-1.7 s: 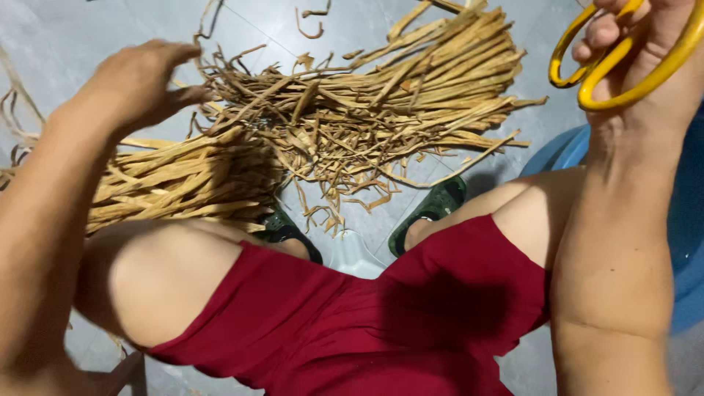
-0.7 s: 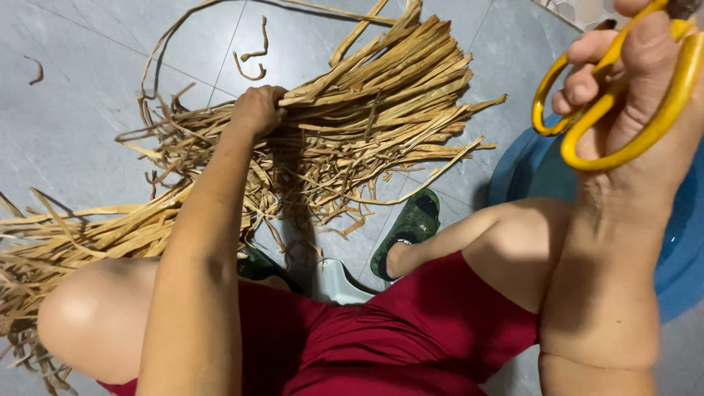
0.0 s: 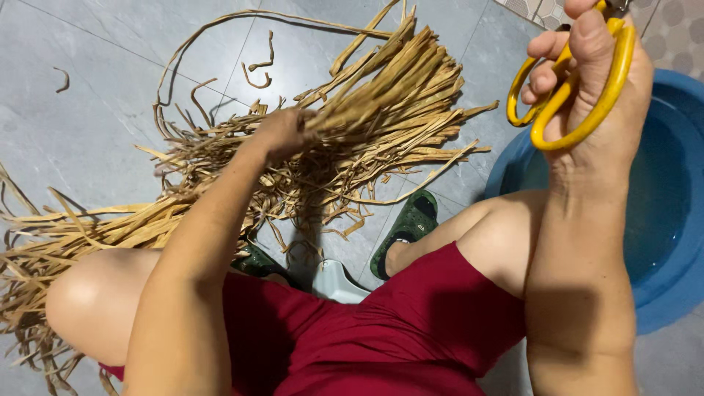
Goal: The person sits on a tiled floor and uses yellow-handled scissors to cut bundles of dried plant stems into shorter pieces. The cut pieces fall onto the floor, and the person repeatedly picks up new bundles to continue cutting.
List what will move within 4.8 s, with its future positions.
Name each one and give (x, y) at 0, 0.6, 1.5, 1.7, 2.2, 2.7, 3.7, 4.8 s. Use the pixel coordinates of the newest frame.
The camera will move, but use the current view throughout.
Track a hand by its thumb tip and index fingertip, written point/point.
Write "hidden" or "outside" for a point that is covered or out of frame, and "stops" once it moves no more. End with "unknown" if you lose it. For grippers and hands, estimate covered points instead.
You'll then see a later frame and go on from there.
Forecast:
yellow-handled scissors: (583, 61) (531, 68) (368, 151) (346, 183) (382, 135) (395, 92) (342, 149) (372, 102)
bundle of dried plant stems: (324, 116) (248, 30) (317, 95) (264, 98) (242, 104) (289, 126) (271, 143) (284, 141)
left hand: (317, 143)/(315, 123) (272, 52)/(276, 43) (301, 116)/(329, 109) (260, 85)/(285, 52) (253, 78)/(261, 64) (317, 117)/(318, 110) (284, 126)/(287, 101) (303, 133)/(305, 109)
right hand: (594, 30)/(575, 30) (528, 30)/(520, 30) (341, 149)/(349, 112) (325, 177)/(327, 143) (351, 142)/(356, 110) (357, 114)/(371, 81) (316, 174)/(321, 116) (339, 123)/(350, 90)

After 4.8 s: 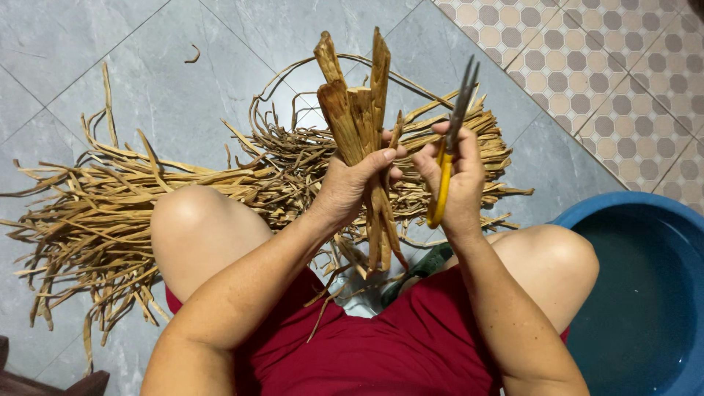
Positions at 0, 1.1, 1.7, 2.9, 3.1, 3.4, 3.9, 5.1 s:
yellow-handled scissors: (450, 146) (479, 115) (489, 106) (444, 144) (426, 162) (407, 175) (410, 168) (451, 147)
bundle of dried plant stems: (366, 154) (396, 160) (374, 135) (374, 162) (359, 155) (356, 153) (356, 153) (376, 167)
left hand: (388, 151)/(390, 136) (422, 162)/(417, 129) (394, 123)/(396, 119) (400, 165)/(400, 159) (385, 148)/(381, 143) (383, 146)/(380, 139) (384, 146)/(381, 141) (399, 169)/(402, 159)
right hand: (417, 154)/(435, 132) (450, 117)/(466, 101) (459, 109)/(478, 95) (412, 159)/(434, 123) (392, 178)/(421, 129) (378, 192)/(408, 139) (385, 178)/(396, 151) (419, 160)/(434, 133)

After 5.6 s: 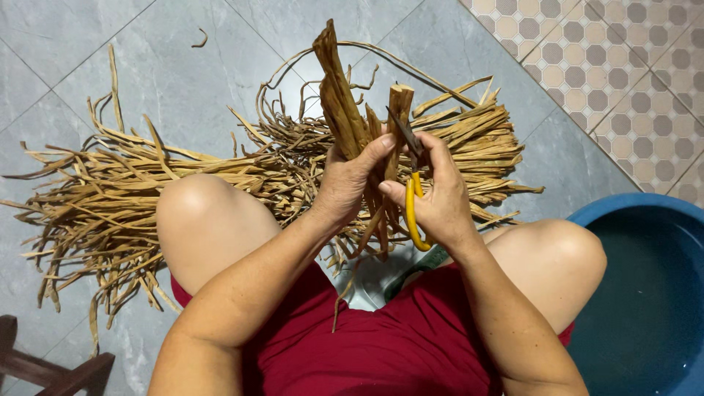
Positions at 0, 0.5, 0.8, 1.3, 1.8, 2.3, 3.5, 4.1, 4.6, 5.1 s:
yellow-handled scissors: (414, 171) (414, 167) (416, 162) (448, 145) (427, 155) (458, 141) (429, 155) (405, 168) (407, 165) (420, 153)
bundle of dried plant stems: (366, 148) (367, 148) (369, 150) (374, 154) (394, 165) (394, 170) (368, 155) (364, 152) (365, 152) (371, 159)
left hand: (385, 140)/(387, 131) (387, 138)/(388, 137) (391, 143)/(393, 141) (394, 146)/(400, 142) (409, 174)/(405, 142) (405, 163)/(420, 150) (379, 133)/(379, 128) (377, 136)/(377, 131) (380, 136)/(379, 136) (390, 142)/(390, 141)
right hand: (383, 186)/(413, 136) (385, 177)/(403, 147) (387, 176)/(407, 145) (415, 151)/(431, 132) (399, 169)/(420, 135) (429, 156)/(435, 126) (394, 172)/(427, 124) (372, 189)/(410, 136) (378, 176)/(398, 145) (393, 161)/(404, 143)

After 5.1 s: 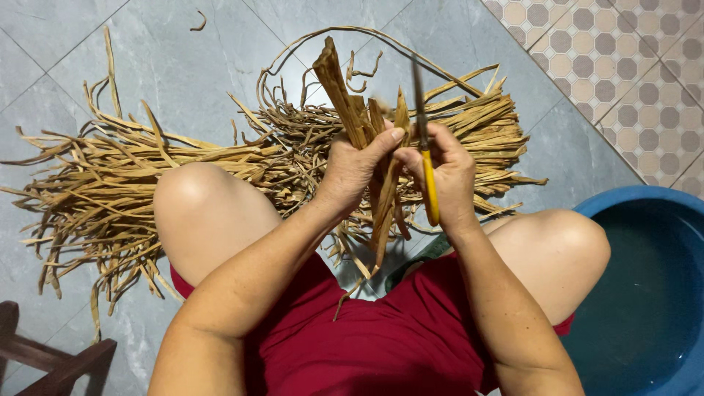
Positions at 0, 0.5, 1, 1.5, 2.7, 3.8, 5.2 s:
yellow-handled scissors: (425, 143) (426, 142) (437, 131) (501, 114) (430, 155) (413, 163) (419, 147)
bundle of dried plant stems: (374, 148) (378, 153) (402, 166) (415, 173) (371, 151) (373, 142) (379, 160)
left hand: (394, 131)/(394, 130) (403, 138)/(402, 138) (422, 168)/(413, 139) (414, 165)/(429, 152) (384, 119)/(384, 108) (392, 133)/(389, 115) (392, 131)/(397, 125)
right hand: (397, 151)/(408, 133) (403, 157)/(415, 126) (403, 151)/(433, 111) (463, 130)/(480, 98) (402, 172)/(414, 127) (382, 178)/(404, 131) (390, 160)/(410, 126)

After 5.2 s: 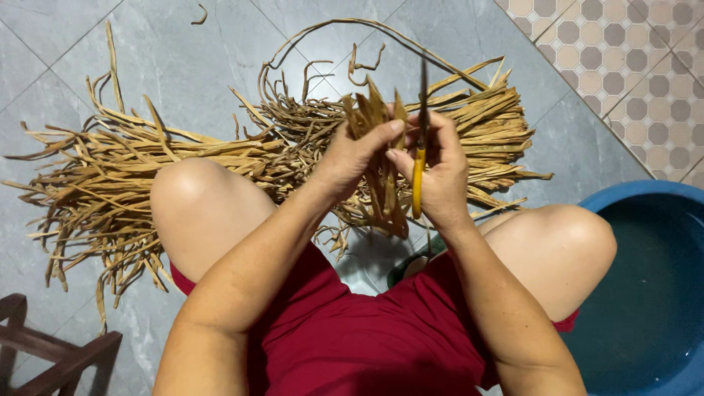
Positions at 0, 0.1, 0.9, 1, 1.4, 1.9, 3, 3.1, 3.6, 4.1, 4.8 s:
yellow-handled scissors: (421, 141) (419, 135) (459, 120) (468, 118) (470, 123) (469, 119) (410, 152) (411, 150) (424, 137) (405, 132) (511, 119)
bundle of dried plant stems: (381, 154) (386, 157) (402, 155) (402, 155) (392, 154) (394, 154) (367, 129) (368, 130) (375, 130) (384, 122) (469, 92)
left hand: (394, 124)/(399, 118) (401, 132)/(404, 125) (420, 151)/(418, 112) (415, 142)/(420, 118) (408, 143)/(415, 138) (413, 147)/(410, 145) (386, 114)/(379, 102) (386, 115)/(379, 101) (387, 113)/(388, 102) (403, 121)/(406, 78) (439, 160)/(446, 150)
right hand: (392, 154)/(412, 119) (395, 150)/(411, 115) (427, 131)/(447, 103) (434, 128)/(453, 100) (434, 136)/(452, 102) (432, 134)/(450, 99) (381, 165)/(408, 126) (383, 161)/(404, 128) (394, 154)/(413, 122) (386, 158)/(408, 113) (474, 101)/(516, 58)

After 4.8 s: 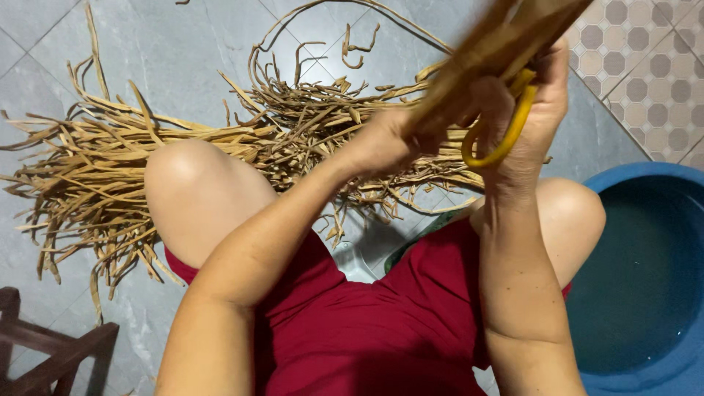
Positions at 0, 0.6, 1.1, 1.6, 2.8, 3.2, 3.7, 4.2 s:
yellow-handled scissors: (512, 99) (413, 99) (424, 96) (465, 75) (429, 115) (437, 110) (472, 116) (506, 102)
bundle of dried plant stems: (468, 72) (375, 44) (386, 41) (339, 46) (310, 46) (320, 54) (248, 24) (259, 30)
left hand: (437, 144)/(443, 134) outside/(405, 12) (398, 14)/(407, 26) (373, 44)/(401, 52) (269, 15)/(300, 7) (285, 27)/(308, 21) (185, 3)/outside (196, 8)/(222, 4)
right hand: (473, 81)/(517, 34) (384, 110)/(406, 72) (400, 115)/(413, 69) (443, 92)/(472, 49) (399, 134)/(420, 98) (412, 116)/(422, 103) (448, 112)/(455, 95) (498, 92)/(483, 93)

